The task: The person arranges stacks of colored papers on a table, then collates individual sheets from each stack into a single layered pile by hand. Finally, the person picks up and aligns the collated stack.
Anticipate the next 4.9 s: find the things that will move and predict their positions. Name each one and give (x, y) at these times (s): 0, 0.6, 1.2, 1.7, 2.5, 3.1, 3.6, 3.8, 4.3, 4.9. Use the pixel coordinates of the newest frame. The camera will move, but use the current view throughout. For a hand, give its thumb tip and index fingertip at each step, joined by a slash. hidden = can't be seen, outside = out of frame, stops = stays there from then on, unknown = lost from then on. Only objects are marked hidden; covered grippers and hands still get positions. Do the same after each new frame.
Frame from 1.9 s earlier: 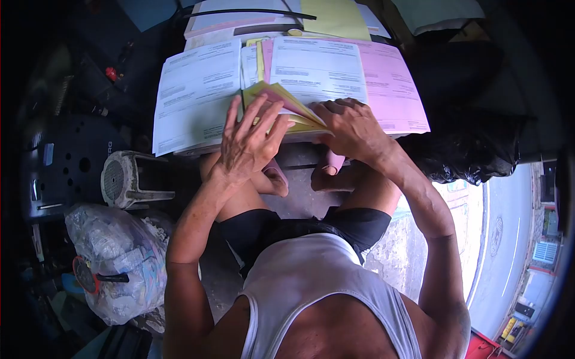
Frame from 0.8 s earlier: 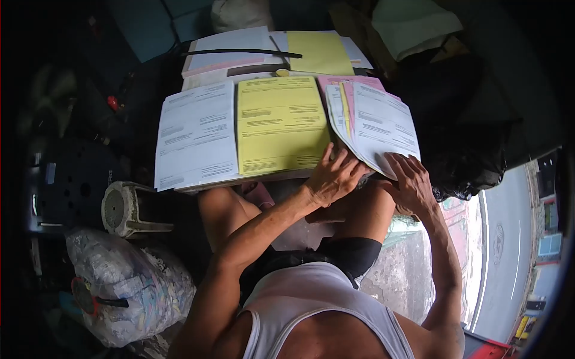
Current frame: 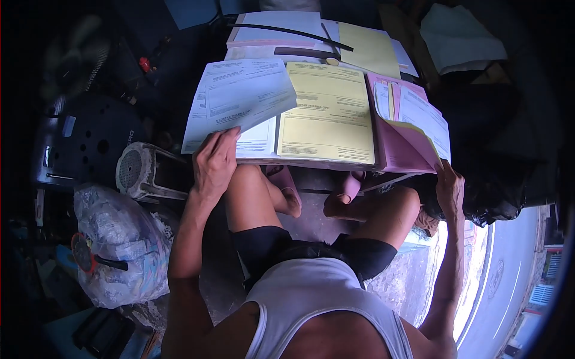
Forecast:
collated stack of white, yellow and pink forms: (415, 124) (425, 103) (347, 102) (353, 110) (418, 132) (438, 104) (364, 103) (350, 114) (356, 118) (424, 108)
white printed form sheet: (239, 99) (335, 109) (320, 138) hidden hidden hidden hidden hidden hidden hidden
left hand: (233, 140)/(242, 126) (319, 162)/(323, 147) (317, 166)/(319, 157) (339, 163)/(337, 150) (398, 179)/(399, 173) (371, 113)/(353, 93) (306, 73)/(307, 74) (304, 92)/(299, 97) (317, 87)/(313, 88) (385, 79)/(377, 47)
right hand: (439, 166)/(439, 162) (444, 124)/(442, 121) (369, 141)/(358, 128) (360, 145)/(354, 136) (430, 178)/(427, 161) (478, 129)/(480, 116) (425, 112)/(416, 97) (403, 118)/(400, 110) (404, 114)/(406, 106) (462, 129)/(471, 122)

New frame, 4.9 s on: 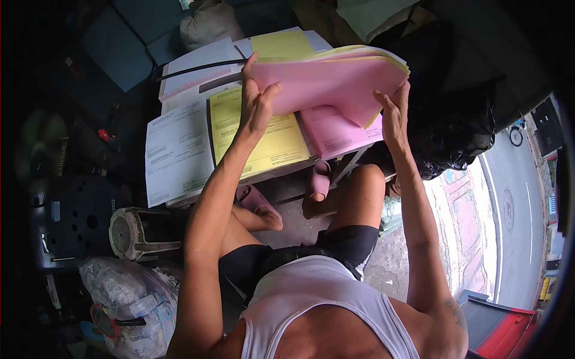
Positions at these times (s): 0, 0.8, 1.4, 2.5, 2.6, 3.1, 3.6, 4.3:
collated stack of white, yellow and pink forms: (328, 85) (317, 74) (310, 122) (340, 89) (341, 89) (333, 88) (324, 59) (332, 114)
left hand: (276, 79)/(261, 53) (274, 67)/(261, 61) (270, 88)/(266, 99) (288, 70)/(286, 53) (290, 73)/(291, 66) (283, 83)/(284, 73) (279, 69)/(278, 66) (302, 112)/(289, 101)
right hand: (380, 85)/(389, 73) (372, 85)/(380, 73) (349, 94)/(350, 88) (391, 91)/(409, 69) (391, 88)/(401, 72) (381, 97)/(387, 90) (370, 88)/(378, 81) (353, 107)/(353, 106)

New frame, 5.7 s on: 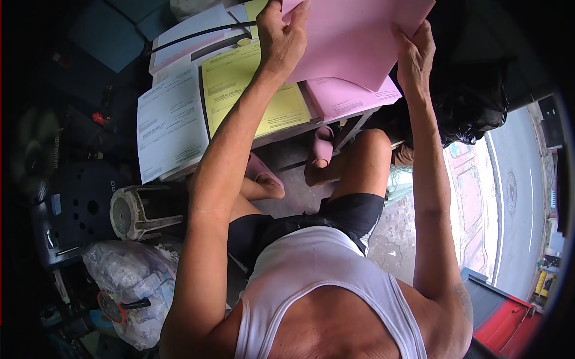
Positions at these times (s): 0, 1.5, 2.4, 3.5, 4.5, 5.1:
collated stack of white, yellow and pink forms: (349, 40) (329, 30) (280, 7) (192, 34) stops
long black strip: (203, 32) (203, 32) (203, 32) hidden (247, 3) (209, 15)
left hand: (308, 3)/outside (265, 23)/(264, 30) (226, 19)/(224, 18) (161, 66)/(158, 59) stops
right hand: (393, 27)/(402, 17) (374, 39)/(377, 27) (318, 18)/(317, 9) (217, 20)/(218, 20) outside outside

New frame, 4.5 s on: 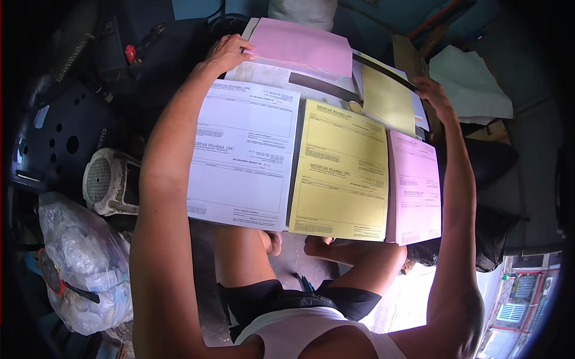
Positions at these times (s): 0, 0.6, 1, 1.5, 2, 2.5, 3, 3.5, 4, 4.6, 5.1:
long black strip: (386, 72) (362, 59) (338, 48) (438, 178) stops
collated stack of white, yellow and pink forms: hidden hidden hidden hidden hidden hidden (222, 188) (229, 196) (344, 164) (359, 213) (372, 209)
left hand: (250, 57)/(251, 46) (252, 56)/(251, 46) (251, 58)/(252, 46) (246, 134)/(266, 90) (242, 277)/(268, 225) (228, 268)/(235, 270) (222, 236)/(214, 210) (210, 234)/(208, 223) (322, 246)/(330, 222) (322, 255)/(326, 248) (333, 246)/(334, 236)
right hand: (415, 91)/(413, 80) (428, 83)/(436, 86) (363, 70)/(366, 63) (363, 113)/(351, 104) (342, 215)/(317, 195) (294, 280)/(300, 282) (250, 251)/(248, 216) (250, 226)/(241, 211) (372, 210)/(360, 194) (345, 266)/(355, 246) (348, 253)/(354, 232)

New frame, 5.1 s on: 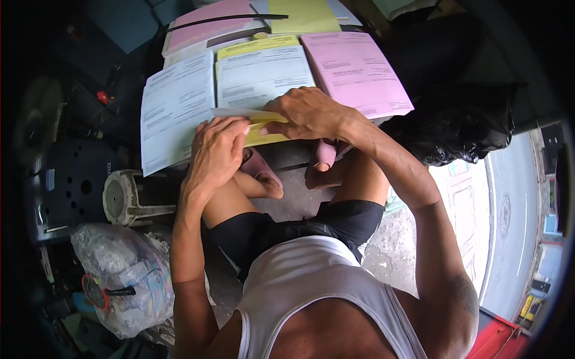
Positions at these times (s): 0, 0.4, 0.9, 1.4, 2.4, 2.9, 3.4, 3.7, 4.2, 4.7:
collated stack of white, yellow and pink forms: (265, 85) (265, 74) (352, 59) (361, 80) (353, 54) (261, 73) (261, 89) (280, 64) (352, 74) (353, 68)
white printed form sheet: (178, 109) (178, 109) (178, 109) (178, 109) (255, 85) (252, 115) hidden hidden hidden hidden
left hand: (244, 130)/(247, 124) (311, 153)/(311, 141) (357, 134)/(360, 115) (323, 140)/(325, 120) (255, 137)/(289, 122) (262, 156)/(267, 135) (261, 141)/(262, 127) (364, 155)/(369, 132) (361, 122)/(360, 115) (202, 152)/(179, 127)
right hand: (269, 134)/(275, 118) (279, 99)/(278, 93) (391, 91)/(380, 82) (398, 117)/(388, 106) (377, 66)/(375, 64) (300, 93)/(281, 84) (298, 124)/(287, 111) (319, 65)/(300, 56) (396, 113)/(388, 101) (401, 110)/(389, 98)

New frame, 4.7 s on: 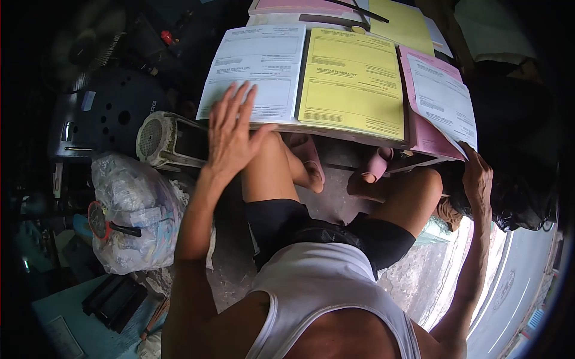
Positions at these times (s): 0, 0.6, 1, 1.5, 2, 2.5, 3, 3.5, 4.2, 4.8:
collated stack of white, yellow and pink forms: (442, 101) (446, 101) (449, 94) (382, 65) (362, 79) (393, 70) (444, 112) (442, 112) (442, 111) (440, 103)
white printed form sheet: (256, 72) (259, 67) (353, 66) (352, 88) hidden hidden hidden hidden hidden hidden
left hand: (273, 125)/(258, 91) (262, 93)/(282, 66) (333, 118)/(350, 110) (332, 129)/(340, 123) (344, 128)/(344, 124) (428, 177)/(442, 146) (429, 159)/(436, 148) outside/(379, 357) outside (184, 310)/(161, 247)
right hand: (469, 159)/(463, 143) (473, 139)/(472, 137) (471, 117)/(468, 112) (419, 87)/(416, 77) (373, 131)/(377, 114) (433, 89)/(422, 75) (463, 164)/(461, 151) (461, 167)/(458, 149) (460, 156)/(455, 143) (462, 158)/(458, 143)

